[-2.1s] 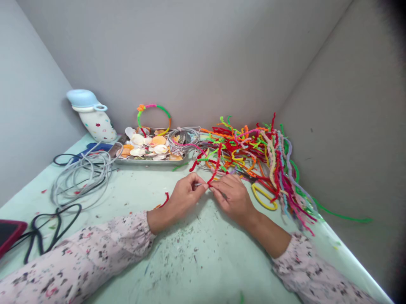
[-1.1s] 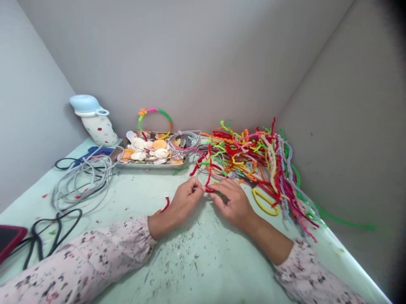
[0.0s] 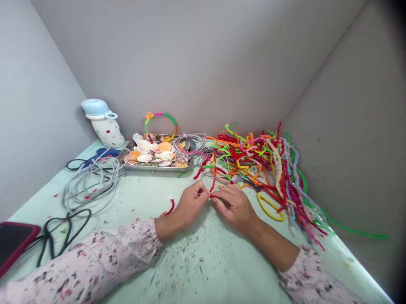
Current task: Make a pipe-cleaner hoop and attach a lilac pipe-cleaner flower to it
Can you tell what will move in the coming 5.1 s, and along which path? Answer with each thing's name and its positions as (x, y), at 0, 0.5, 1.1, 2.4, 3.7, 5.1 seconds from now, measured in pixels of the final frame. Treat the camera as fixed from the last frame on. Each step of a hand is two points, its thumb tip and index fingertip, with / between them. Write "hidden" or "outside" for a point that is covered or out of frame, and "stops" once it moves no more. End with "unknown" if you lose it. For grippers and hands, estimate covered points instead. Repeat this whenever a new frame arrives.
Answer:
left hand: (206, 193)/(206, 198) (214, 192)/(209, 197) (207, 192)/(204, 199) (207, 194)/(214, 191) (209, 192)/(214, 189) (209, 191)/(213, 193)

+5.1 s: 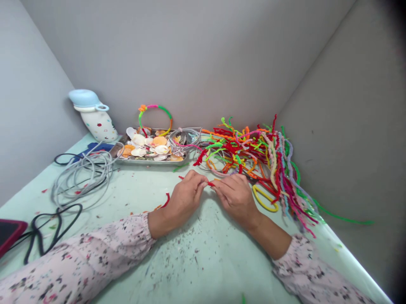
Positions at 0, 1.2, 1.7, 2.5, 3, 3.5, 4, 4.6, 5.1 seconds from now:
red pipe cleaner wound on a thin grey hoop: (209, 183) (209, 183) (208, 184) (212, 176) (203, 191) (204, 195) (205, 198) (204, 196) (202, 187)
left hand: (205, 183)/(208, 185) (205, 183)/(207, 187) (205, 183)/(206, 189) (213, 196)/(220, 194) (208, 185)/(212, 177) (208, 185)/(212, 183) (209, 186)/(211, 185) (209, 187)/(210, 186) (211, 188)/(209, 187)
right hand: (215, 187)/(211, 184) (213, 189)/(211, 183) (216, 188)/(210, 186) (234, 179)/(228, 173) (220, 186)/(214, 184) stops

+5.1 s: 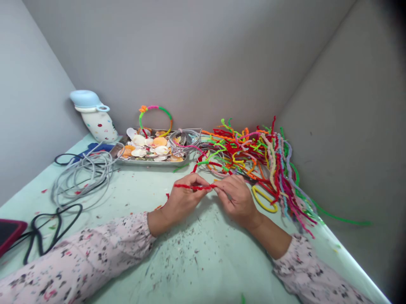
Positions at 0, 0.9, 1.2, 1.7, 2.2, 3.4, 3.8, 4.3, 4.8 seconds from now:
red pipe cleaner wound on a thin grey hoop: (202, 187) (204, 176) (206, 174) (209, 178) (210, 175) (209, 179) (205, 183) (210, 176) (209, 178)
left hand: (211, 188)/(208, 188) (211, 187)/(209, 187) (211, 187)/(208, 187) (209, 188)/(206, 188) (209, 184)/(208, 187) (208, 185)/(205, 191) (202, 188)/(201, 192) (206, 184)/(207, 180) (207, 185)/(211, 181)

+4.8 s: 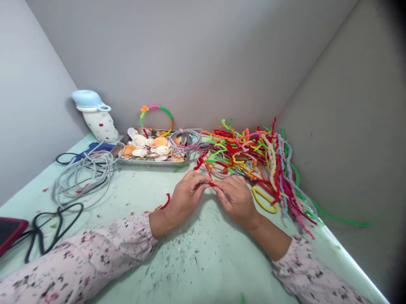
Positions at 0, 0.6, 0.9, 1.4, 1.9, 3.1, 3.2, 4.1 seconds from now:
left hand: (207, 185)/(212, 181) (206, 184)/(210, 182) (206, 184)/(210, 184) (206, 182)/(210, 183) (207, 183)/(211, 184) (206, 183)/(207, 190) (206, 183)/(206, 190) (210, 191)/(211, 180)

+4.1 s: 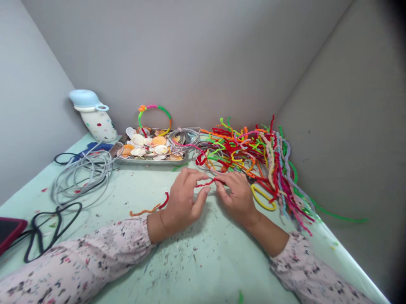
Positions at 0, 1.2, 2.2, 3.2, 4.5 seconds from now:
red pipe cleaner wound on a thin grey hoop: (208, 183) (201, 194) (202, 199) (203, 177) (202, 174)
left hand: (208, 189)/(209, 179) (208, 188)/(215, 187) (209, 188)/(213, 186) (211, 189)/(208, 189) (208, 186)/(204, 191)
right hand: (218, 183)/(215, 180) (217, 189)/(212, 187) (217, 189)/(212, 187) (216, 190)/(210, 187) (214, 191)/(209, 189)

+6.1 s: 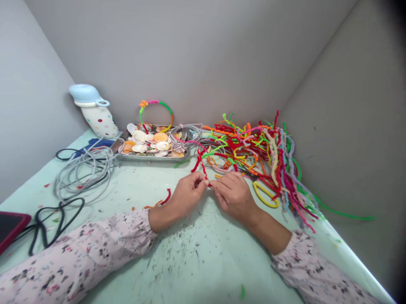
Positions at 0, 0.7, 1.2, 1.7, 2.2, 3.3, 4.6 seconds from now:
left hand: (208, 182)/(206, 187) (207, 183)/(213, 181) (208, 183)/(211, 179) (206, 182)/(210, 181) (208, 182)/(212, 180) (208, 181)/(211, 181) (194, 173)/(194, 162)
right hand: (214, 188)/(209, 187) (217, 185)/(211, 183) (216, 186)/(212, 184) (217, 186)/(211, 183) (219, 184)/(212, 181) (218, 184)/(212, 180) (222, 178)/(216, 174)

